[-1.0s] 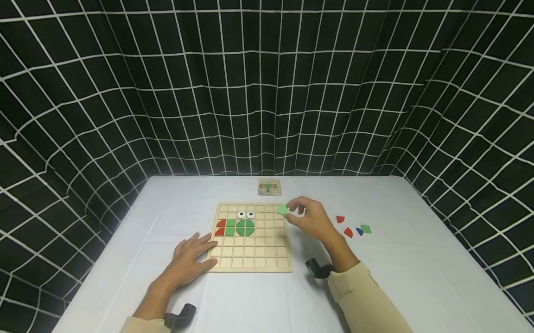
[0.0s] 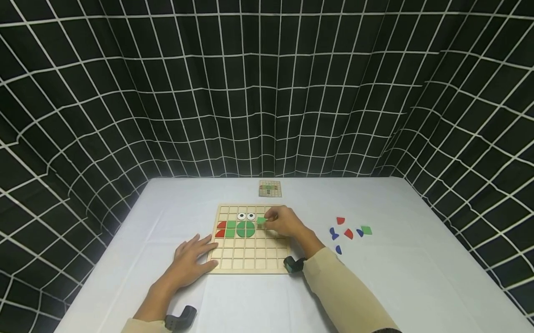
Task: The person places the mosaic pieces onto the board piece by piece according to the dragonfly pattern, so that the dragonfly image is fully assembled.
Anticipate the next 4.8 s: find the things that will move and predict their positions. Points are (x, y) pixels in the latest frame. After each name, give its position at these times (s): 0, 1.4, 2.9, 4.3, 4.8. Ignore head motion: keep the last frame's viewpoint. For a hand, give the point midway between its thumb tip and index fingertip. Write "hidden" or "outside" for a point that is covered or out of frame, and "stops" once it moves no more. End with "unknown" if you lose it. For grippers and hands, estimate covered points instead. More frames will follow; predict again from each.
right hand: (270, 222) (275, 206) (366, 208) (377, 232) (373, 224)

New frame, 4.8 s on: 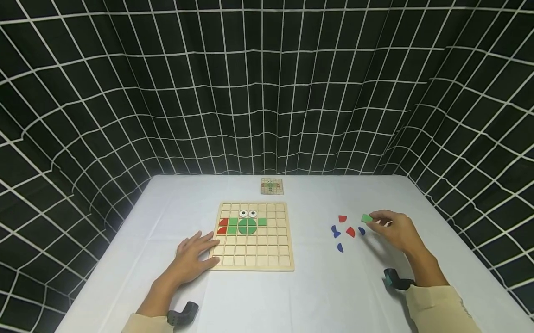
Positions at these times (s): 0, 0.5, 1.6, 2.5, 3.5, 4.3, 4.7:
green square tile: (367, 218) (350, 213) (284, 213) (263, 225) (261, 229) stops
right hand: (375, 222) (358, 216) (292, 215) (269, 225) (268, 229) (278, 218) (291, 212)

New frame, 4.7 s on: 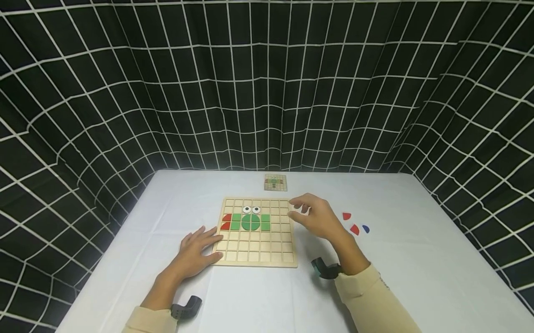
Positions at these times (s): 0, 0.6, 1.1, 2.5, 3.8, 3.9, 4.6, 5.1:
red quarter-circle tile: (346, 216) (346, 216) (346, 216) (348, 217) (332, 198) (329, 198) (303, 196) (289, 198)
right hand: (295, 209) (343, 197) (356, 198) (350, 217) (333, 197) (329, 197) (303, 195) (289, 197)

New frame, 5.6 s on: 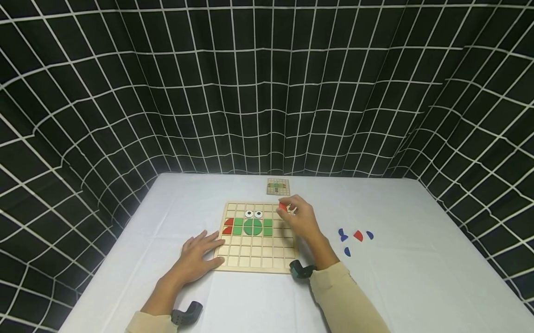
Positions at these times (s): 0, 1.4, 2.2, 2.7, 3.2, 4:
red quarter-circle tile: (283, 207) (277, 221) stops
right hand: (284, 206) (278, 222) (284, 212) (301, 200) (335, 201) (368, 210)

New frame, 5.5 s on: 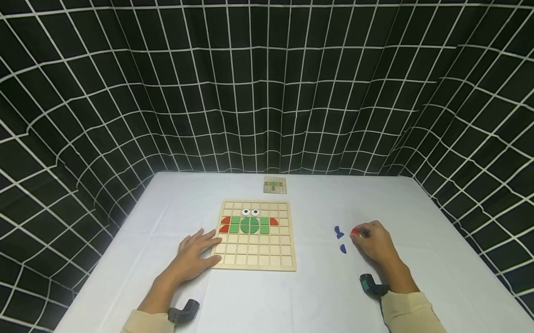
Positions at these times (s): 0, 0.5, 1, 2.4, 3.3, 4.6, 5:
red quarter-circle tile: (355, 231) (358, 225) (348, 219) (293, 217) (277, 221) (274, 229) (274, 230)
right hand: (360, 234) (363, 227) (352, 221) (296, 218) (279, 223) (278, 230) (284, 220)

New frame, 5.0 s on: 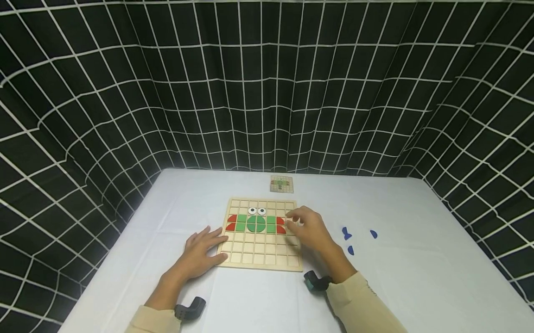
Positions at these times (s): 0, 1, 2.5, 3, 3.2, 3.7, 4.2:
blue semicircle tile: (345, 230) (345, 230) (345, 230) (342, 221) (336, 219) (315, 216) (293, 216)
right hand: (292, 220) (352, 211) (351, 231) (347, 224) (341, 221) (319, 218) (297, 218)

